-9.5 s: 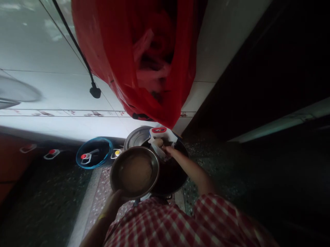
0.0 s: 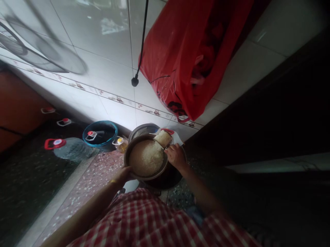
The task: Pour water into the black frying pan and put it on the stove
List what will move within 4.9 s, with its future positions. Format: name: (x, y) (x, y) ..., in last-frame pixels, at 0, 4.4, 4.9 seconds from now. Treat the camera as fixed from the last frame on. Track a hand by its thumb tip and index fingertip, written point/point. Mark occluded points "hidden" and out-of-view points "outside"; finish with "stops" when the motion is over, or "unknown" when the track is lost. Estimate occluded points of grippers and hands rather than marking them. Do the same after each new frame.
right hand: (165, 150)/(167, 155) (30, 146)/(37, 148) (45, 145)/(52, 145)

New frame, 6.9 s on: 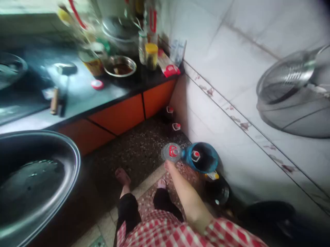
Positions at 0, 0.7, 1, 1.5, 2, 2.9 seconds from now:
black frying pan: hidden (132, 168) (137, 162) (129, 164) (128, 168) (126, 175)
large clear water jug with red handle: (171, 152) (172, 154) (172, 155) (160, 159) (151, 162) (151, 163)
right hand: (166, 161)/(165, 163) (178, 156)/(176, 157) (178, 151)/(178, 152) (154, 158)/(156, 159) (138, 163)/(141, 163) (130, 171)/(133, 169)

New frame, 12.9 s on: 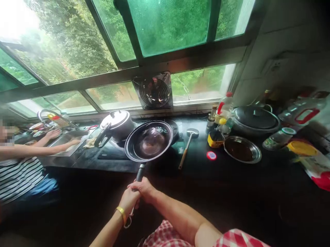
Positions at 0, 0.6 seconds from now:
black frying pan: (149, 141) (163, 122)
left hand: (142, 192)/(141, 194) (160, 153)/(160, 154)
right hand: (130, 188)/(134, 184) (153, 149)/(152, 150)

